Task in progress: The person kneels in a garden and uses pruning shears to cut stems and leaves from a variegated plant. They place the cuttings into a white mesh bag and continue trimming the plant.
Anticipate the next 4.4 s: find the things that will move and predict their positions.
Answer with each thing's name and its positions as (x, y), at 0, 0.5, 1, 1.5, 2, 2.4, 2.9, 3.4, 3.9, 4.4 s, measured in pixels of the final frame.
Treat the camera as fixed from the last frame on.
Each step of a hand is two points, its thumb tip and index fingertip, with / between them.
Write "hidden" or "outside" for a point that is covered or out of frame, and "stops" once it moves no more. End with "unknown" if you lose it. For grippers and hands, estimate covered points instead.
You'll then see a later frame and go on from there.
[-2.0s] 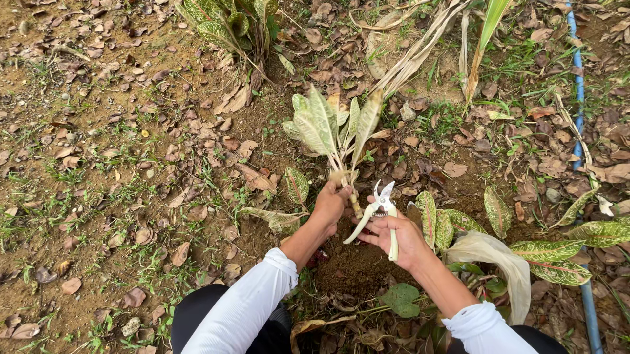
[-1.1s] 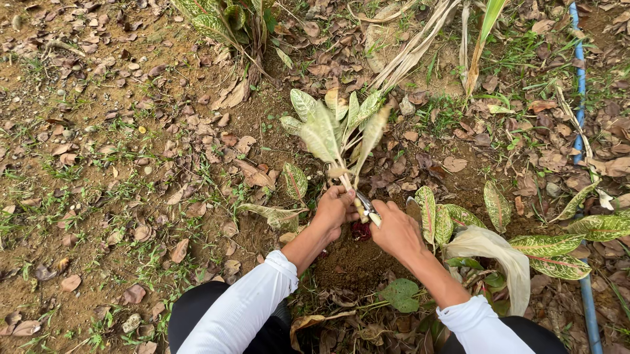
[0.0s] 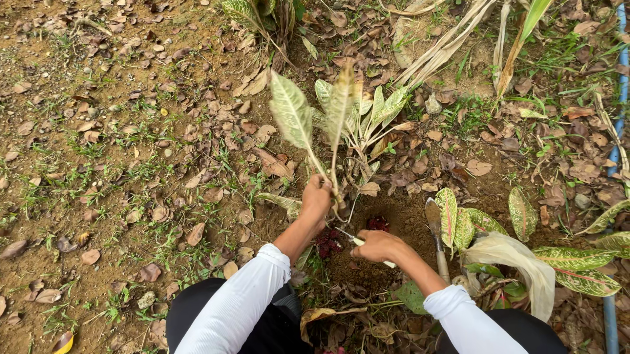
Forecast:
white-handled pruning shears: (358, 242) (369, 283) (375, 300) (375, 300) (375, 300) (375, 300) (375, 300) (375, 300) (375, 300) (368, 300)
variegated plant cutting: (310, 138) (361, 131) (427, 144) (437, 150) (417, 148) (436, 140) (435, 144) (428, 144) (355, 145) (365, 138)
left hand: (329, 183)/(332, 181) (367, 194)/(370, 190) (410, 208)/(411, 202) (413, 214)/(413, 208) (419, 213)/(414, 204) (413, 200)/(407, 195) (414, 206)/(416, 206) (413, 206)/(407, 200) (377, 205)/(377, 197) (382, 211)/(383, 202)
right hand: (354, 253)/(360, 238) (372, 303)/(373, 270) (423, 211)/(420, 197) (433, 216)/(432, 215) (415, 233)/(417, 224) (415, 222)/(406, 211) (413, 225)/(405, 216) (413, 218)/(408, 209) (388, 230)/(382, 224) (385, 299)/(379, 289)

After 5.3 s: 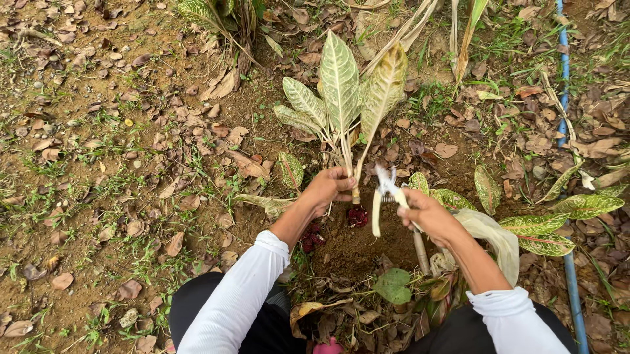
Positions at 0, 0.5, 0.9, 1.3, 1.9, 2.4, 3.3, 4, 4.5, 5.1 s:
white-handled pruning shears: (387, 195) (380, 191) (383, 192) (372, 198) (375, 199) (375, 198) (398, 190) (349, 221) (334, 229) (330, 282)
variegated plant cutting: (344, 118) (343, 121) (342, 123) (334, 116) (344, 114) (328, 115) (374, 131) (277, 139) (267, 164) (321, 142)
yellowed variegated leaf: (385, 88) (364, 102) (361, 92) (371, 88) (394, 91) (371, 194) stops
left hand: (353, 180)/(356, 180) (368, 185)/(372, 183) (361, 181)/(363, 184) (351, 178)/(354, 173) (355, 179)/(358, 173) (353, 179)/(359, 175) (372, 202)/(379, 190) (338, 185)/(330, 176) (331, 196)/(326, 188) (327, 207)/(328, 193)
right hand: (397, 212)/(389, 197) (380, 197)/(375, 187) (369, 202)/(367, 195) (369, 215)/(373, 196) (371, 214)/(374, 200) (369, 210)/(374, 211) (381, 197)/(384, 189) (341, 223)/(330, 225) (329, 221)/(322, 229) (321, 293)/(337, 289)

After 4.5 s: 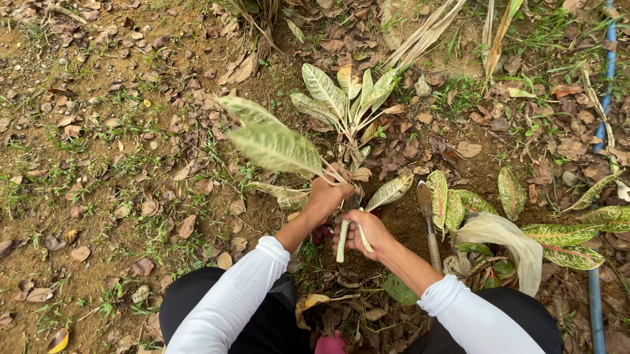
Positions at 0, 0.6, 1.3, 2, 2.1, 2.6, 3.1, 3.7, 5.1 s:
white-handled pruning shears: (351, 224) (343, 276) (342, 270) stops
variegated plant cutting: (287, 152) (344, 133) (368, 140) (378, 129) (386, 135) (418, 171) (415, 172) (389, 157) (374, 156)
wooden-handled garden trowel: (429, 222) (429, 222) (429, 222) (429, 222) (429, 222) (429, 222) (429, 222) (434, 216) (392, 216)
yellowed variegated leaf: (390, 191) (390, 191) (390, 191) (346, 220) (321, 244) (308, 237) stops
left hand: (351, 189)/(346, 181) (345, 201)/(347, 186) (355, 199)/(359, 191) (360, 186)/(361, 180) (365, 190)/(366, 185) (390, 221)/(384, 213) (389, 207)/(390, 206) (377, 197)/(380, 194) (368, 195)/(370, 190)
right hand: (346, 215)/(338, 222) (332, 286)/(349, 283) (360, 220)/(360, 212) (336, 257)/(332, 256) (322, 274)/(320, 271) (394, 212)/(394, 201) (397, 219)/(397, 200) (434, 246)/(443, 235) (411, 228)/(407, 226)

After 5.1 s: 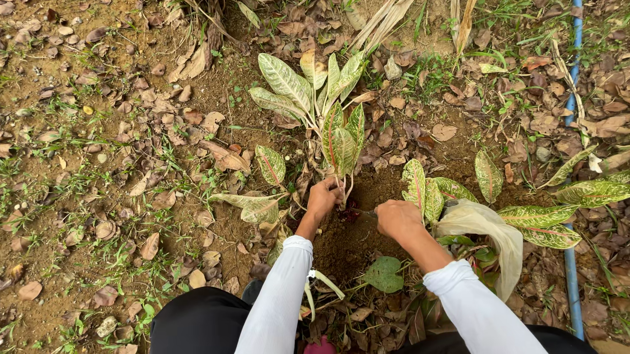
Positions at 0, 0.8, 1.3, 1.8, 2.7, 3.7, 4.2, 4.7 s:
variegated plant cutting: (343, 148) (337, 148) (335, 153) (371, 170) (366, 174) (373, 182) (394, 178) (379, 182)
left hand: (340, 189)/(342, 184) (340, 188)/(341, 183) (342, 188)/(343, 187) (351, 197)/(351, 190) (344, 201)/(340, 199) (348, 198)/(349, 190) (371, 202)/(362, 171) (404, 180)/(434, 155)
right hand: (387, 221)/(383, 219) (386, 218)/(389, 216) (377, 227)/(370, 217) (376, 241)/(369, 221) (375, 239)/(367, 218) (373, 237)/(365, 218) (368, 237)/(362, 221) (356, 232)/(348, 223)

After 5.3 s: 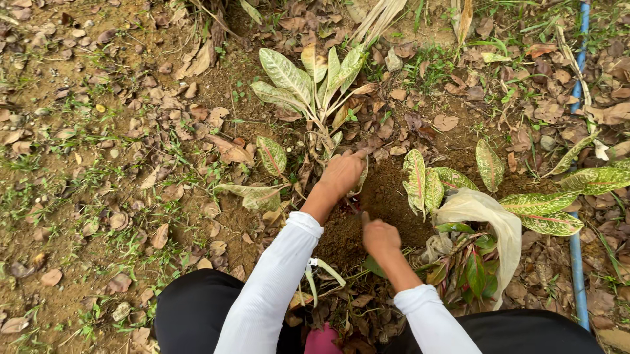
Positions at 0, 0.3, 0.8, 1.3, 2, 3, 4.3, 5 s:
variegated plant cutting: (362, 172) (351, 177) (347, 182) (347, 181) (350, 178) (353, 178) stops
wooden-handled garden trowel: (360, 208) (361, 227) (349, 230) (355, 236) (347, 232) (366, 226) (374, 227) (377, 216)
left hand: (360, 162)/(360, 158) (345, 172)/(344, 175) (340, 182)/(340, 183) (335, 191)/(337, 191) (340, 180)/(345, 179) (343, 178)/(347, 174) (350, 184)/(356, 180) (347, 183)/(353, 180)
right hand: (374, 230)/(366, 212) (386, 240)/(368, 225) (365, 251)/(364, 239) (388, 252)/(369, 236) (358, 250)/(360, 237) (387, 237)/(381, 229) (375, 249)/(383, 237) (383, 238)/(387, 226)

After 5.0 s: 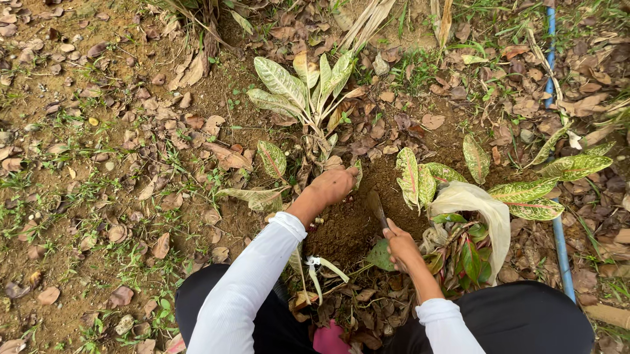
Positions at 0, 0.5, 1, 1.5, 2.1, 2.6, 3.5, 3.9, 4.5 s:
wooden-handled garden trowel: (378, 209) (368, 209) (378, 223) (377, 219) (382, 221) (372, 211) (355, 229) (350, 228) (339, 225)
left hand: (348, 179)/(353, 176) (349, 182)/(352, 180) (352, 182)/(352, 179) (347, 183)/(351, 181) (350, 182)/(353, 181) (344, 182)/(351, 178) (337, 185)/(340, 187) (343, 184)/(344, 187) (342, 189)/(344, 191)
right hand: (385, 230)/(389, 219) (384, 228)/(382, 214) (386, 250)/(396, 231) (388, 238)/(388, 221) (395, 231)/(403, 227) (401, 232)/(388, 217) (380, 242)/(372, 230) (367, 248)/(364, 237) (350, 250)/(351, 233)

